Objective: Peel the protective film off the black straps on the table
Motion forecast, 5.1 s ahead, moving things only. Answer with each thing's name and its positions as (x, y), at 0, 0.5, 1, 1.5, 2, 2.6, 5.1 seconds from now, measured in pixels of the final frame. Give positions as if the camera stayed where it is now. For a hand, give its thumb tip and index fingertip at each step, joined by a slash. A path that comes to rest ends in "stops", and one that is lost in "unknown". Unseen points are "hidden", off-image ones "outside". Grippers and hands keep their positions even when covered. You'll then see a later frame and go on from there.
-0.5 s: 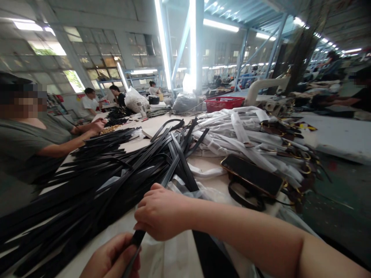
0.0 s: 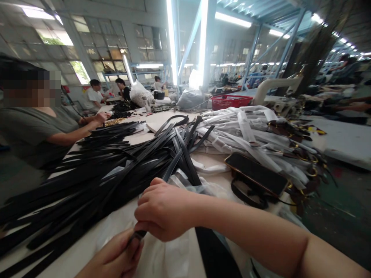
black strap: (158, 192) (157, 197) (149, 204) (150, 210) (152, 218) (158, 223) (162, 206)
clear plastic sleeve: (132, 251) (132, 246) (113, 277) outside outside (138, 271) outside
left hand: (142, 235)/(133, 260) (139, 240)/(133, 267) (137, 221)/(145, 235) (134, 229)/(138, 233) (143, 232)/(132, 245) (148, 245)/(134, 260) outside
right hand: (139, 225)/(151, 220) (142, 209)/(158, 207) (149, 197)/(160, 195) (152, 198)/(160, 202) (152, 207)/(163, 208) (154, 221)/(167, 215) (147, 229)/(151, 233)

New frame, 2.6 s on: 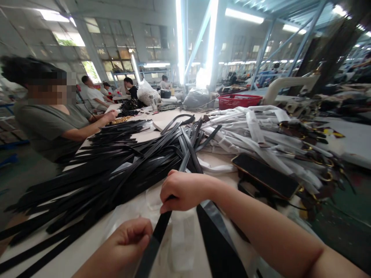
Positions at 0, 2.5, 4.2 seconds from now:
black strap: (165, 218) (167, 202) (186, 193)
clear plastic sleeve: (146, 261) outside (139, 237)
left hand: (156, 237)/(142, 251) outside/(97, 271) (151, 220)/(154, 236)
right hand: (161, 216)/(173, 211) (154, 223)/(158, 226) (160, 174)/(169, 177)

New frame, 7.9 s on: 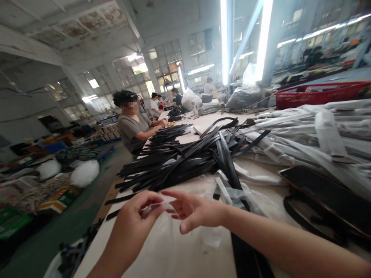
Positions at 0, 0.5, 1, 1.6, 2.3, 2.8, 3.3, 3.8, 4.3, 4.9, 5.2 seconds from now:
clear plastic sleeve: (164, 207) (140, 200) (174, 219) (161, 204) (139, 216) (146, 220) (155, 218) (163, 222) (162, 220) (174, 218) (174, 220)
black strap: hidden hidden hidden hidden hidden (178, 176) (183, 178) (176, 146) (179, 169) (176, 169) (176, 171)
right hand: (180, 232)/(161, 200) (186, 179)/(179, 183) (177, 214)/(188, 214) (187, 184)/(180, 176) (189, 184)/(188, 185) (200, 162)/(200, 163) (215, 150)/(213, 145) (171, 206)/(177, 214) (177, 186)/(180, 196) (176, 182)/(171, 187) (174, 185)/(170, 190)

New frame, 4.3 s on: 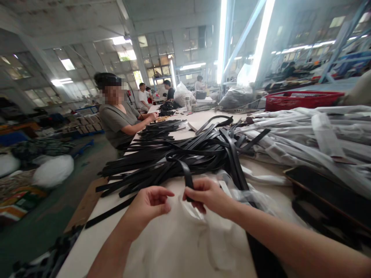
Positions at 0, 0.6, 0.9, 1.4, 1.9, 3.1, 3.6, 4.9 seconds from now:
clear plastic sleeve: (165, 236) (180, 231) (180, 234) (184, 236) (182, 246) (178, 236) (179, 245) outside
black strap: (184, 168) (181, 169) (180, 172) (186, 177) (192, 191) (194, 189) (187, 194) (179, 246)
left hand: (176, 208)/(175, 197) (187, 211)/(185, 194) (189, 203)/(184, 192) (188, 203)/(179, 192) (190, 218)/(183, 194) (187, 207)/(179, 188) (187, 205)/(179, 188) (199, 234)/(198, 234)
right hand: (183, 190)/(185, 201) (184, 185)/(175, 191) (180, 189)/(173, 194) (183, 184)/(186, 196) (192, 176)/(202, 180) (181, 194)/(176, 205) (185, 193)/(182, 200) (187, 189)/(190, 192)

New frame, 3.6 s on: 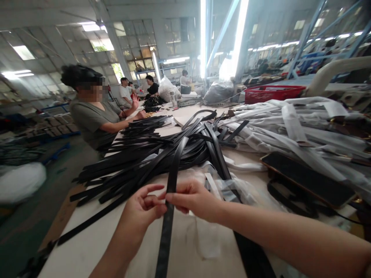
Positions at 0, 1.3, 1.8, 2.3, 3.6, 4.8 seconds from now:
clear plastic sleeve: (164, 247) outside hidden hidden hidden hidden
black strap: (171, 193) (164, 248) hidden hidden hidden hidden
clear plastic sleeve: hidden hidden hidden hidden (163, 213) (127, 226)
left hand: (171, 204)/(163, 186) (183, 233)/(183, 232) unknown
right hand: (168, 192)/(166, 200) (170, 188)/(175, 189) (175, 202)/(173, 199) (182, 178)/(176, 178) (175, 182)/(176, 189) (223, 132)/(220, 131)

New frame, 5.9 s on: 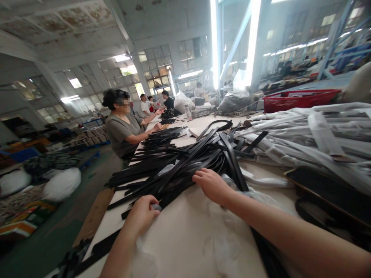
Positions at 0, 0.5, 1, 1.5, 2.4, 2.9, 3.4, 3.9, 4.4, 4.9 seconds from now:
clear plastic sleeve: (148, 243) (163, 238) (166, 225) (169, 235) (188, 240) (182, 238) (184, 241) (179, 246) (178, 252) (176, 251)
black strap: (177, 191) (173, 181) (196, 179) (205, 171) (193, 183) (196, 185) (195, 187) (186, 190) (189, 199) (192, 197)
left hand: (157, 212)/(160, 207) (176, 202)/(172, 202) (178, 205)/(174, 187) (180, 207)/(178, 190) (194, 214)/(187, 198) (197, 211)/(199, 218) (195, 208)/(200, 216) (196, 212)/(195, 225) (201, 219)/(194, 225) (200, 215)/(191, 222)
right hand: (199, 182)/(196, 185) (189, 193)/(191, 192) (189, 191)/(192, 193) (194, 178)/(194, 176) (186, 203)/(187, 203) (188, 203)/(187, 203) (186, 196)/(183, 205) (189, 205)/(189, 207) (189, 207)/(191, 207) (187, 202)/(196, 202)

